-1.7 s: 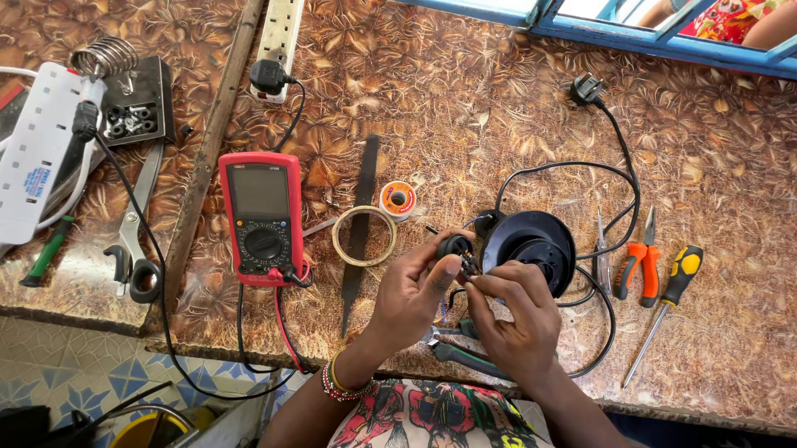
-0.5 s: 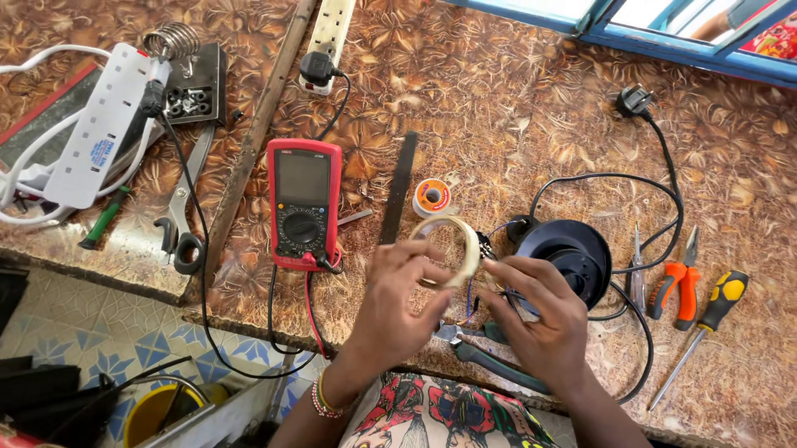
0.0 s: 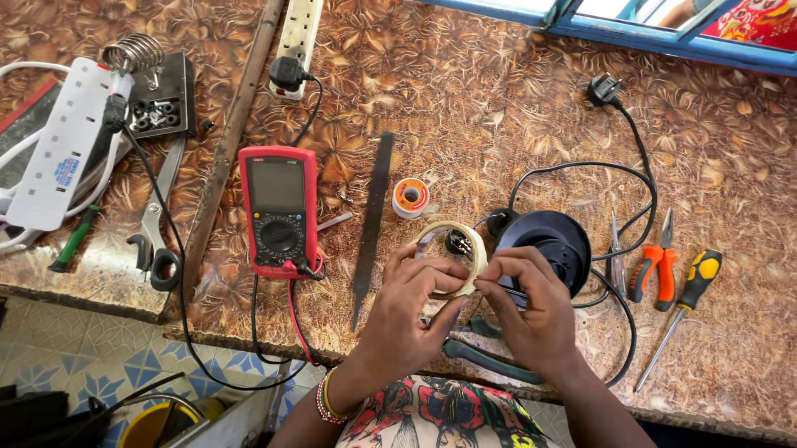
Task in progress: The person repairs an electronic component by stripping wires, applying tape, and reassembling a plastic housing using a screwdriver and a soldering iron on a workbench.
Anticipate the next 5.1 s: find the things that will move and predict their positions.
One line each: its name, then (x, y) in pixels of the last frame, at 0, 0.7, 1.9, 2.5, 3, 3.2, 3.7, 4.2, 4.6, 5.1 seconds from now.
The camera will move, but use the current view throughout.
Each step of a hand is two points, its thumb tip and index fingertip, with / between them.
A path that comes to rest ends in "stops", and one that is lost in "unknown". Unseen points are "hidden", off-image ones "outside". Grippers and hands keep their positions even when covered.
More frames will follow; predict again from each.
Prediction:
roll of masking tape: (448, 259) (452, 249) (460, 240) (427, 226) (394, 224) stops
small strip of masking tape: hidden hidden hidden (527, 271) (504, 250) (505, 256) (536, 257) (529, 245) (530, 240) (486, 267)
left hand: (466, 298)/(461, 294) (463, 271)/(469, 258) (481, 278)/(486, 255) (442, 254)/(444, 239) (475, 278)/(466, 274) (474, 268)/(471, 270) (475, 262)/(475, 262) stops
right hand: (483, 283)/(486, 277) (490, 276)/(498, 244) (493, 270)/(498, 264) (533, 276)/(538, 278) (477, 279)/(506, 239) (476, 285)/(505, 250) (491, 280)/(542, 249) (494, 272)/(531, 237) (496, 270)/(535, 235) (497, 271)/(494, 267)

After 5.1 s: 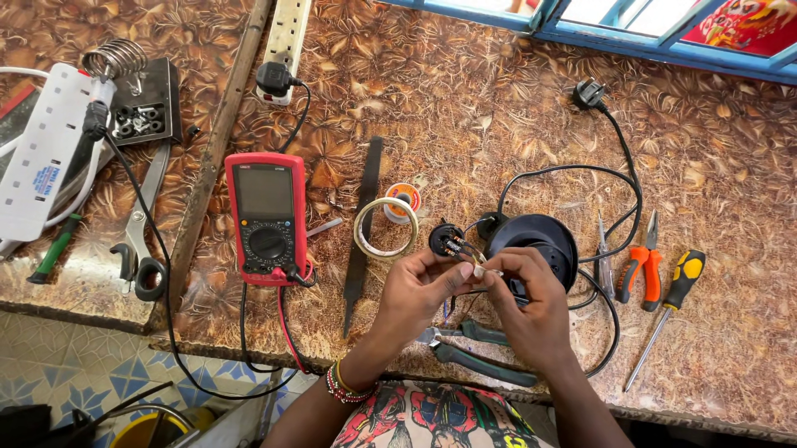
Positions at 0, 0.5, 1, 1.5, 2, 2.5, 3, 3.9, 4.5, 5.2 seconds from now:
small round black connector with wires: (447, 240) (448, 243) (444, 247) (437, 248) (447, 245) (445, 248) (435, 256) (454, 231) (463, 231) (447, 234)
small strip of masking tape: (478, 270) (479, 268) (486, 268) (481, 273) (490, 271) (491, 275) (483, 275) (492, 260) (485, 267) (481, 257)
right hand: (489, 275)/(486, 271) (488, 266)/(487, 261) (480, 275)/(509, 251) (490, 282)/(486, 278) (477, 290)/(495, 245) (497, 285)/(489, 281) (493, 279)/(487, 274) (498, 273)/(494, 260) (496, 276)/(492, 273) (482, 274)/(488, 260)

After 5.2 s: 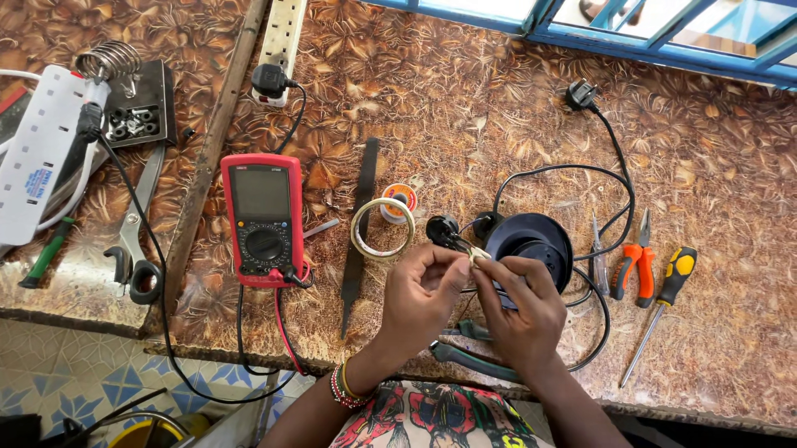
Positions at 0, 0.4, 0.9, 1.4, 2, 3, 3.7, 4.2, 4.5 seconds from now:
small round black connector with wires: (443, 231) (444, 240) (440, 261) (436, 256) (431, 258) (430, 248) (447, 235) stops
left hand: (467, 264)/(467, 266) (460, 270)/(466, 264) (465, 273)/(466, 255) (461, 277)/(462, 266) (459, 272)/(462, 263) (463, 270)/(468, 264) (477, 270)/(475, 263) (467, 274)/(473, 259) (473, 280)/(474, 251)
right hand: (478, 272)/(484, 258) (487, 260)/(487, 253) (479, 269)/(472, 267) (467, 289)/(473, 289) (471, 281)/(495, 241) (495, 275)/(496, 260) (499, 272)/(511, 251) (486, 283)/(496, 273) (480, 270)/(489, 260)

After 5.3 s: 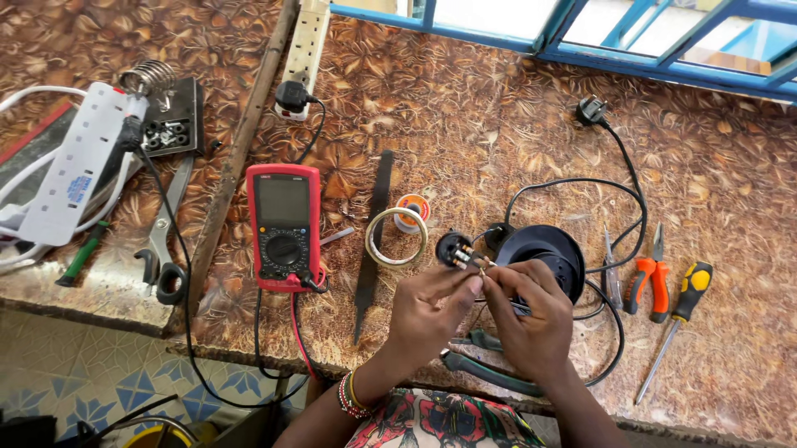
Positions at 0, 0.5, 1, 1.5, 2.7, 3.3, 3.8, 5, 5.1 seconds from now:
small round black connector with wires: (453, 250) (450, 263) (453, 308) (482, 310) (489, 321) (494, 282) (467, 270) (469, 238) (465, 242)
small strip of masking tape: (482, 270) (484, 285) (492, 332) (516, 336) (535, 326) (519, 303) (508, 287) (510, 263) (509, 262)
left hand: (479, 284)/(486, 263) (484, 289)/(480, 274) (491, 333)/(477, 319) (511, 352)/(516, 333) (541, 343)/(529, 315) (519, 311)/(523, 291) (505, 296)/(508, 289) (506, 277)/(505, 267) (506, 276)/(504, 266)
right hand: (486, 281)/(487, 269) (491, 300)/(482, 283) (500, 340)/(499, 328) (530, 331)/(527, 327) (553, 329)/(548, 323) (531, 296)/(525, 294) (511, 302)/(517, 288) (505, 281)/(514, 273) (502, 284)/(515, 275)

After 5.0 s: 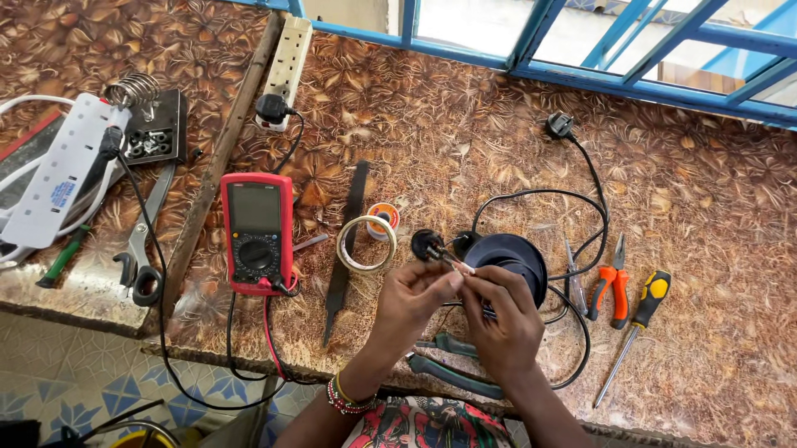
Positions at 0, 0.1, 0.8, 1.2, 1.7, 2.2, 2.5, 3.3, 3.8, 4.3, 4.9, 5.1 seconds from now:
small round black connector with wires: (427, 245) (423, 249) (421, 245) (435, 250) (444, 256) (449, 262) (450, 263) (452, 267) (452, 266) (459, 269) (447, 259) (443, 253)
small strip of masking tape: (464, 269) (463, 268) (458, 271) (474, 270) hidden hidden hidden hidden hidden hidden hidden (462, 287)
left hand: (458, 282)/(461, 272) (457, 281)/(459, 271) (445, 274)/(452, 269) (436, 269)/(436, 233) (445, 274)/(446, 239) (454, 283)/(448, 242) (455, 282)/(448, 243) (454, 290)/(444, 244) (455, 291)/(442, 244) (460, 292)/(453, 245) (452, 280)/(443, 228) (444, 275)/(433, 238)
right hand: (460, 286)/(467, 278) (456, 288)/(468, 280) (459, 294)/(464, 284) (465, 298)/(479, 283) (475, 285)/(477, 274) (478, 287)/(482, 276) (483, 290)/(485, 279) (489, 291)/(489, 280) (484, 290)/(488, 278) (485, 288)/(488, 279) (471, 311)/(477, 287) (523, 297)/(521, 284)

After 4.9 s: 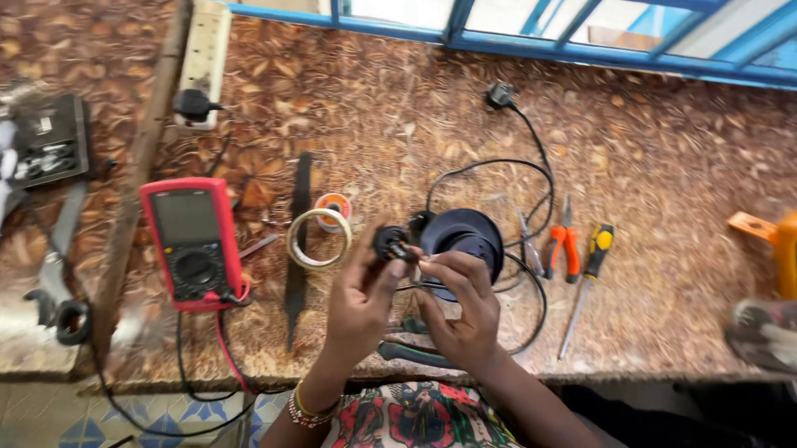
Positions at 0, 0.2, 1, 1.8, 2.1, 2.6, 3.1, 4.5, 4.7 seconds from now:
small round black connector with wires: (392, 244) (389, 238) (407, 236) (425, 250) (418, 234) (412, 239) (416, 244) (423, 240) (431, 242)
clear-handled tester screwdriver: (529, 244) (529, 244) (624, 268) (484, 297) (491, 325) (487, 320) (498, 315) (491, 316) (487, 319)
small strip of masking tape: hidden (414, 269) (432, 271) (450, 281) (443, 274) (444, 266) hidden hidden hidden
left hand: (399, 264)/(385, 213) (392, 260)/(379, 224) (410, 261)/(413, 265) (431, 289)/(442, 277) (422, 275)/(435, 267) (439, 290)/(436, 258) (434, 280)/(446, 258) (441, 280)/(447, 259) (446, 285)/(453, 264)
right hand: (422, 293)/(425, 267) (474, 270)/(471, 257) (605, 274)/(636, 271) (467, 325)/(471, 272) (479, 332)/(476, 310) (472, 320)/(469, 297) (489, 309)/(480, 291) (480, 316)/(477, 303) (471, 320)/(472, 302)

